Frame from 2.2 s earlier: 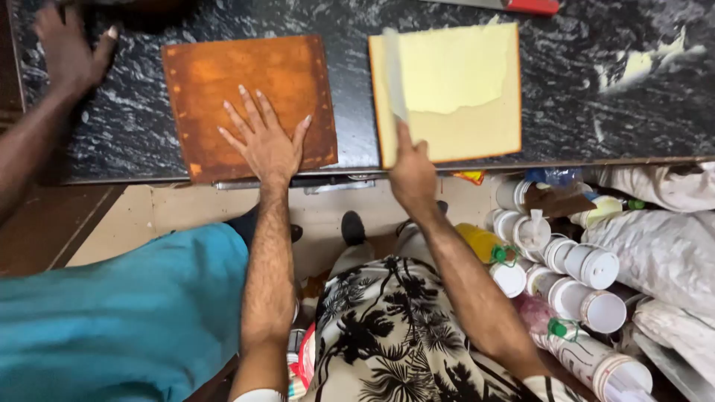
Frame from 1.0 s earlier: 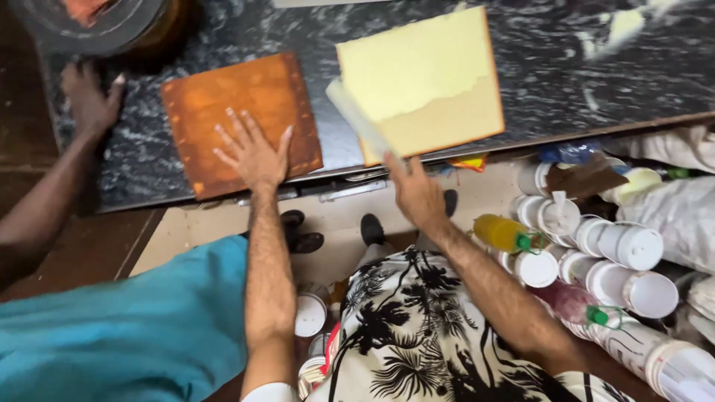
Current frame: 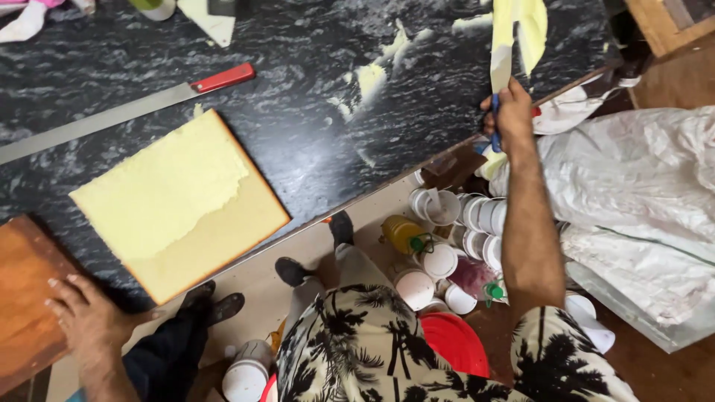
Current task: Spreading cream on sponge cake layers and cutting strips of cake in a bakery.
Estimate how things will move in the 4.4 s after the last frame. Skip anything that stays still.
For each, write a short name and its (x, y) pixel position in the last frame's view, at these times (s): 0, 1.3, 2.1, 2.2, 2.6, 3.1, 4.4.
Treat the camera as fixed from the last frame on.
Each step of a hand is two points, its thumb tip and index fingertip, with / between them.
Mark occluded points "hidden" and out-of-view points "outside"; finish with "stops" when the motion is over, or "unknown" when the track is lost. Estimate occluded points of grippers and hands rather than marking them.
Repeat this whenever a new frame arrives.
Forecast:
blue-handled palette knife: (500, 69) (374, 139) (386, 140) (377, 155) (496, 87) (377, 179) (258, 187)
left hand: (159, 314)/(65, 276) (167, 307)/(71, 268) (166, 309)/(74, 273) (169, 310)/(76, 273) (164, 314)/(71, 289) (170, 280)/(84, 250) (186, 274)/(82, 240)
right hand: (509, 88)/(500, 77) (384, 172)/(395, 141) (398, 172)/(390, 174) (390, 185)/(386, 190) (505, 115)/(516, 88) (389, 211)/(390, 185) (291, 224)/(277, 203)

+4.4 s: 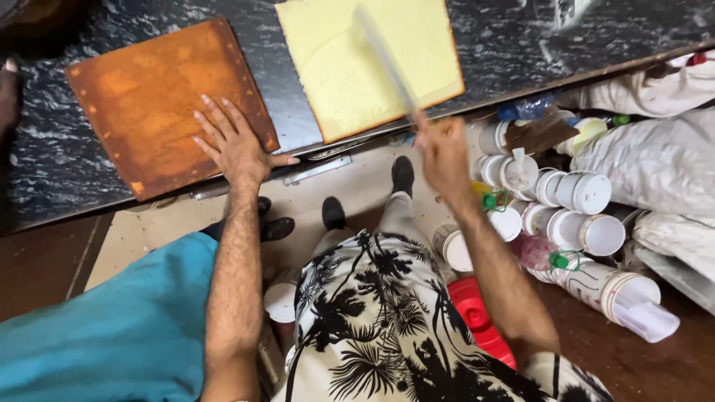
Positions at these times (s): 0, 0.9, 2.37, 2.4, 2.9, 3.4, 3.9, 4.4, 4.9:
blue-handled palette knife: (402, 89) (357, 105) (441, 82) (434, 83) (426, 156) outside (621, 60) (503, 87) (393, 100)
left hand: (296, 164)/(220, 101) (291, 154)/(215, 89) (291, 154)/(218, 89) (291, 154)/(219, 89) (294, 152)/(220, 91) (264, 191)/(197, 146) (277, 168)/(211, 109) (295, 150)/(223, 91) (293, 152)/(220, 92)
right hand: (421, 137)/(416, 112) (383, 157)/(378, 131) (445, 130)/(447, 102) (441, 126)/(443, 97) (454, 215)/(451, 190) (710, 42)/outside (619, 79)/(619, 56) (498, 139)/(507, 115) (420, 158)/(416, 131)

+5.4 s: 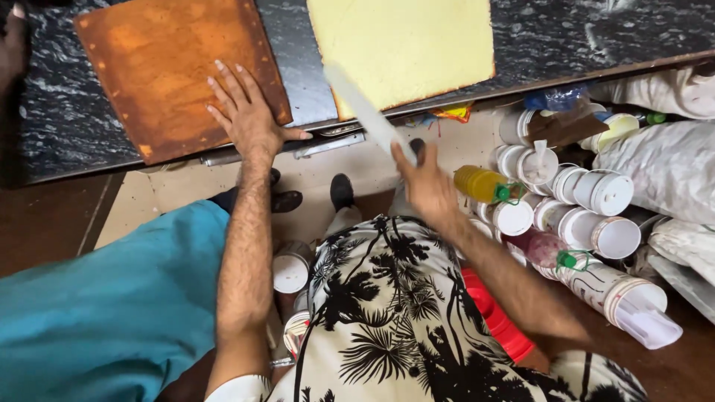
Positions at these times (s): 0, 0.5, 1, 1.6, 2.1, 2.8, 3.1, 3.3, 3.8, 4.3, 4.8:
blue-handled palette knife: (380, 128) outside (701, 18) stops
dark orange-brown sponge cake layer: (181, 69) (181, 69) (243, 107) (230, 130) (489, 57) (477, 47) (452, 48) (446, 58) (460, 33) (438, 74) (432, 71)
left hand: (306, 139)/(234, 66) (307, 152)/(249, 95) (198, 137)/(158, 136) (165, 140)/(158, 137) (391, 106)/(371, 81) (393, 97)/(366, 80) (386, 86)/(337, 63) (391, 75)/(321, 45) (391, 97)/(337, 72) (386, 114)/(335, 110) (525, 44)/outside
right hand: (406, 170)/(395, 147) (625, 51)/(639, 20) (410, 83)/(393, 65) (287, 135)/(285, 104) (566, 89)/(570, 35) (544, 62)/(547, 23) (462, 83)/(488, 4) (422, 93)/(433, 27) (384, 59)/outside (499, 20)/outside (536, 90)/(560, 35)

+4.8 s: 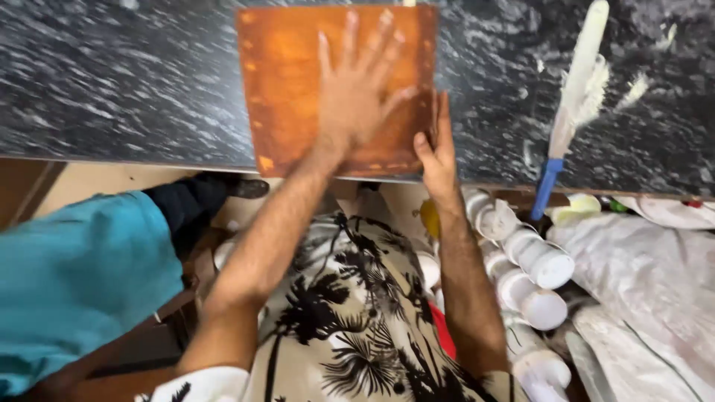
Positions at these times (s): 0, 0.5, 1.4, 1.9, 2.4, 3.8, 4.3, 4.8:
dark orange-brown sponge cake layer: (337, 89) (319, 93) (239, 75) (213, 64) (218, 61) (221, 88) (449, 60) hidden
cream-coated sponge cake layer with tan crust: hidden hidden hidden hidden hidden hidden (342, 71) (240, 68)
left hand: (406, 88)/(389, 25) (388, 71)/(364, 32) (162, 68)/(107, 59) (282, 29)/outside (271, 25)/outside (88, 76)/(126, 82) (183, 94)/(197, 62) (58, 134)/(52, 110)
right hand: (413, 132)/(442, 91) (386, 142)/(420, 96) (337, 102)/(349, 64) (379, 35)/outside (394, 47)/(391, 12) (330, 24)/outside (374, 45)/(363, 14) (347, 47)/(303, 33)

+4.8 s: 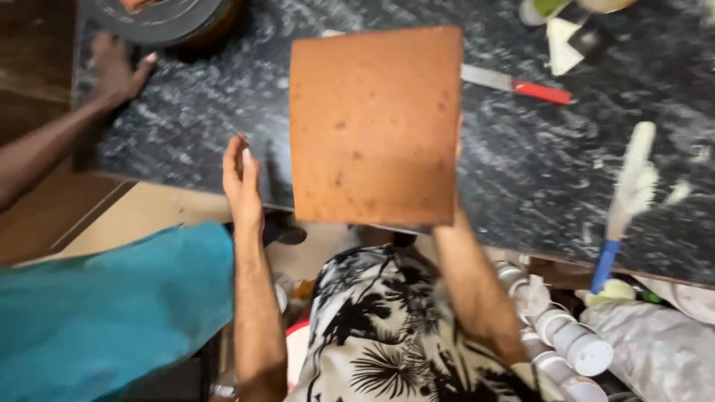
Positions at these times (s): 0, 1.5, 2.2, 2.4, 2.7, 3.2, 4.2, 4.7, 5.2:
blue-handled palette knife: (621, 209) (621, 209) (621, 209) (621, 209) (633, 225) (594, 219) (682, 205) (515, 201) (515, 172)
dark orange-brown sponge cake layer: hidden hidden hidden (363, 121) (353, 106) (353, 106) hidden hidden hidden
cream-coated sponge cake layer with tan crust: (377, 126) (336, 127) (292, 109) (297, 122) (386, 132) stops
left hand: (249, 162)/(243, 145) (327, 63)/(294, 23) (359, 102)/(331, 52) (391, 161)/(366, 116) (371, 177)/(376, 147) (288, 213)/(348, 183) (375, 238)/(374, 227) (319, 238)/(302, 222) (330, 246)/(316, 227)
right hand: (472, 116)/(433, 104) (401, 97)/(415, 72) (488, 127)/(499, 105) (546, 202)/(571, 184) (616, 278)/(635, 263) (587, 266)/(597, 247) (668, 250)/(671, 250) (506, 255)/(515, 228) (504, 215)/(508, 190)

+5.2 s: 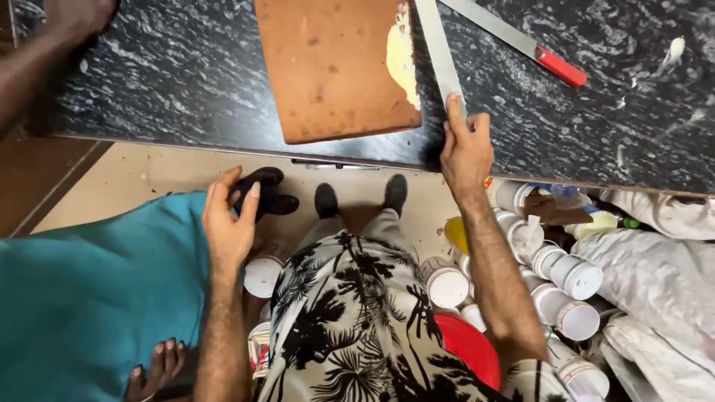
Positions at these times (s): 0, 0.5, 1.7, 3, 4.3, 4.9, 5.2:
blue-handled palette knife: (446, 73) outside (371, 169) (338, 18) hidden (368, 164) (391, 204)
left hand: (254, 185)/(237, 167) (254, 209)/(229, 194) (257, 211)/(248, 195) (240, 230)/(226, 218) (222, 210)/(213, 197) (226, 198)/(218, 181) (230, 194)/(226, 181)
right hand: (448, 128)/(448, 98) (426, 29)/outside (405, 221)/(397, 195) (383, 65)/(364, 37) (421, 77)/(412, 60) (394, 220)/(383, 196) (431, 243)/(408, 223)

